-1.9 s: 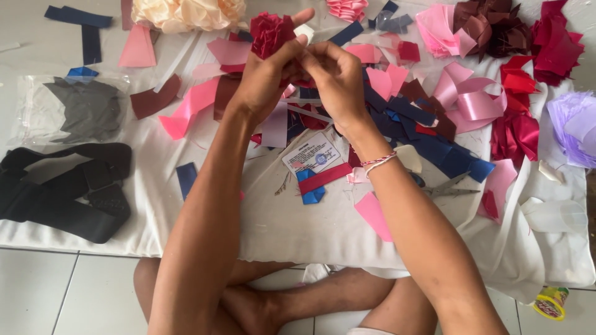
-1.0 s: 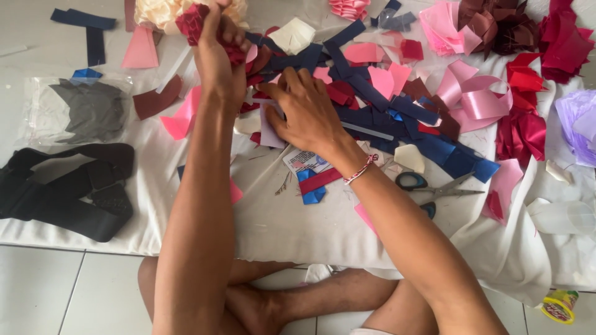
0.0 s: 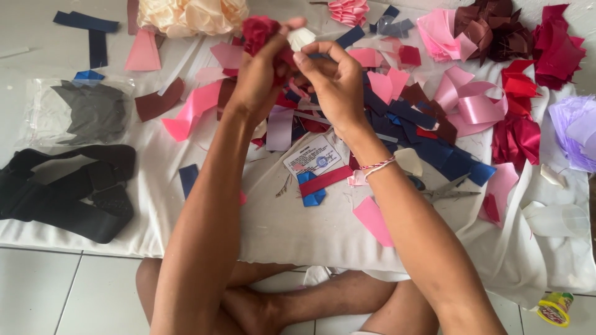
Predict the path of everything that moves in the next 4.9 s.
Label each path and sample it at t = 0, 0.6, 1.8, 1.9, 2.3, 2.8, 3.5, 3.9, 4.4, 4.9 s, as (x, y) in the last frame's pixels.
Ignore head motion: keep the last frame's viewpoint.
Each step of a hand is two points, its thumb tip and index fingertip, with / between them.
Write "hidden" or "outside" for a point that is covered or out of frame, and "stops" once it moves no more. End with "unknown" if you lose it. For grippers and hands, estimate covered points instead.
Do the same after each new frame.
dark red ribbon flower bunch: (261, 35) (224, 30) (224, 33) (224, 33) (236, 36) (244, 35) (279, 52) (257, 41) (265, 43) (272, 45)
dark red ribbon strip: hidden hidden hidden hidden (291, 87) (318, 95) (318, 95) (318, 95) (318, 95) (343, 35)
left hand: (283, 30)/(302, 21) (243, 20)/(255, 0) (236, 14)/outside (236, 14)/outside (253, 25)/(265, 5) (268, 32)/(276, 10) (300, 59)/(302, 69) (278, 32)/(274, 14) (280, 39)/(286, 22) (299, 43)/(298, 27)
right hand: (297, 61)/(301, 55) (286, 90)/(287, 86) (279, 105)/(278, 91) (280, 105)/(283, 101) (296, 71)/(301, 48) (320, 71)/(324, 40) (280, 103)/(275, 48) (360, 57)/(368, 42) (346, 80)/(353, 67) (334, 53)/(338, 36)

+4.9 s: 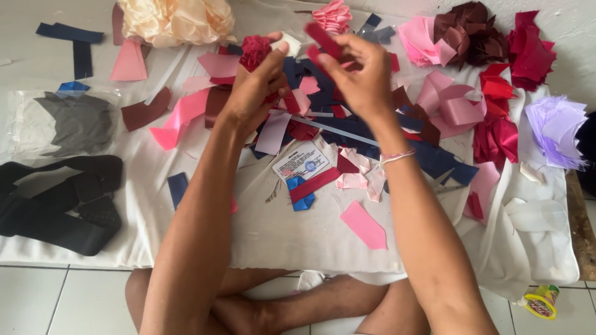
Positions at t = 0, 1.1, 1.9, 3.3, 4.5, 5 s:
dark red ribbon flower bunch: (257, 53) (229, 48) (263, 58) (226, 45) (235, 44) (237, 48)
clear glue stick: (312, 114) hidden (299, 90) hidden (298, 68) (298, 68)
left hand: (283, 50)/(282, 35) (240, 36)/(253, 33) (274, 66)/(270, 43) (255, 44)/(253, 29) (256, 51)/(270, 35) (263, 41)/(271, 36)
right hand: (318, 59)/(321, 43) (281, 106)/(290, 100) (302, 101)/(300, 84) (290, 83)/(287, 73) (329, 93)/(314, 81) (305, 71)/(301, 72)

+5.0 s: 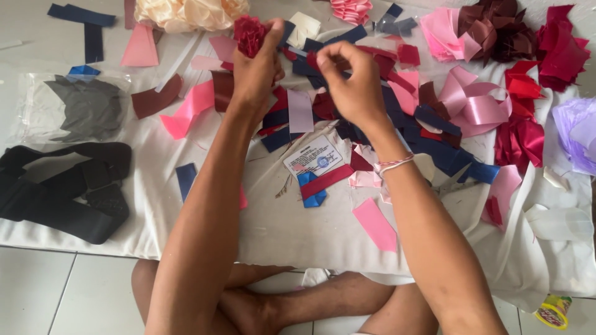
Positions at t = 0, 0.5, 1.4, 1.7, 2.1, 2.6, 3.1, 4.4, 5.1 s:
dark red ribbon flower bunch: (250, 35) (253, 34) (227, 34) (231, 35) (239, 31) (188, 30) (223, 27) (227, 28) (190, 37)
narrow dark red ribbon strip: hidden hidden (279, 94) (289, 36) hidden hidden hidden hidden hidden
left hand: (278, 28)/(285, 23) (273, 25)/(290, 19) (256, 20)/(252, 5) (258, 17)/(265, 35) (259, 17)/(273, 6) (206, 8)/(221, 3) (242, 19)/(244, 26) (258, 15)/(247, 6) (184, 13)/(189, 2)
right hand: (320, 62)/(315, 62) (312, 55)/(311, 41) (287, 87)/(289, 79) (297, 58)/(299, 47) (287, 72)/(292, 42) (274, 95)/(277, 90) (287, 74)/(291, 46) (287, 37)/(289, 35) (274, 57)/(271, 44)

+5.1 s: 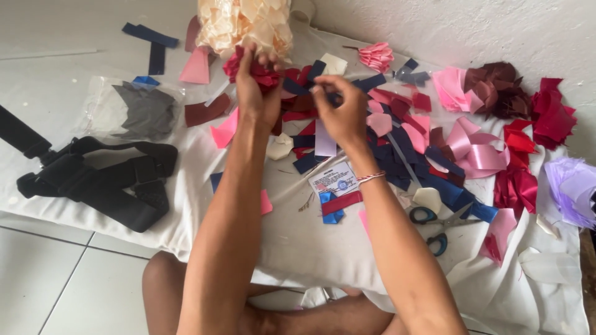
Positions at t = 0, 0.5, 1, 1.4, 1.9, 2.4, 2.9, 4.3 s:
dark red ribbon flower bunch: (247, 68) (288, 83) (294, 87) (279, 74) (320, 83) (310, 77) (321, 81) (321, 83)
left hand: (247, 49)/(252, 42) (290, 91)/(279, 92) (296, 97)/(283, 94) (289, 78)/(275, 78) (352, 85)/(344, 85) (334, 78)/(337, 69) (339, 88)/(353, 79) (351, 90)/(346, 87)
right hand: (316, 92)/(315, 82) (312, 98)/(304, 96) (307, 84)/(299, 79) (305, 72)/(306, 66) (339, 89)/(335, 88) (352, 90)/(355, 66) (344, 102)/(381, 70) (395, 104)/(401, 98)

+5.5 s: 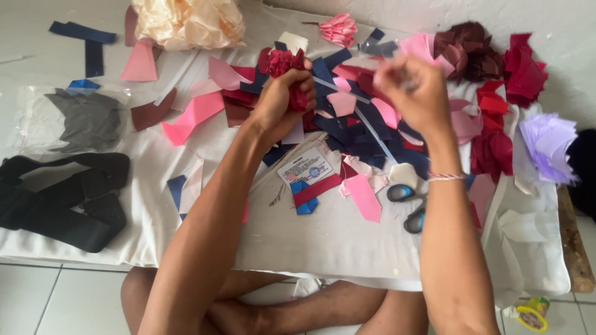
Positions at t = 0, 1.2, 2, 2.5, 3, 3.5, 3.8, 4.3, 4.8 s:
dark red ribbon flower bunch: (286, 66) (308, 81) (289, 69) (282, 69) (301, 76) stops
dark red ribbon piece: (366, 82) (342, 79) hidden hidden hidden hidden hidden hidden hidden
bright pink ribbon piece: (386, 113) hidden hidden (391, 99) (364, 98) (376, 87) (401, 68) stops
left hand: (309, 72)/(308, 65) (340, 95)/(334, 98) (309, 72)/(323, 67) (304, 80)/(312, 78) (336, 84)/(336, 82) (330, 89)/(324, 73) (327, 81)/(322, 70) (319, 78)/(325, 67) (329, 74)/(342, 71)
right hand: (374, 76)/(377, 70) (354, 89)/(350, 75) (331, 87)/(349, 65) (388, 107)/(384, 97) (364, 91)/(362, 78) (404, 80)/(415, 59) (391, 112)/(387, 97) (379, 93)/(383, 89) (354, 91)/(357, 84)

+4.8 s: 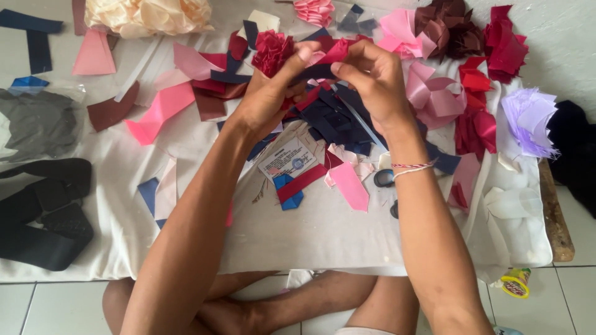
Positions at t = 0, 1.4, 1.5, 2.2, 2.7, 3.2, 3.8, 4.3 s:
dark red ribbon flower bunch: (273, 53) (263, 47) (265, 47) (263, 48) (274, 54) (262, 51) (270, 57) (273, 56)
left hand: (309, 53)/(322, 49) (290, 58)/(302, 51) (292, 57)/(305, 51) (290, 47)/(306, 44) (299, 56)/(315, 56) (285, 54)/(304, 38) (285, 55)/(310, 41) (287, 53)/(310, 37)
right hand: (336, 71)/(340, 64) (384, 82)/(380, 82) (384, 66)/(380, 64) (360, 80)/(358, 65) (363, 71)/(364, 60) (364, 50)/(377, 33) (301, 80)/(295, 68) (301, 71)/(293, 74)

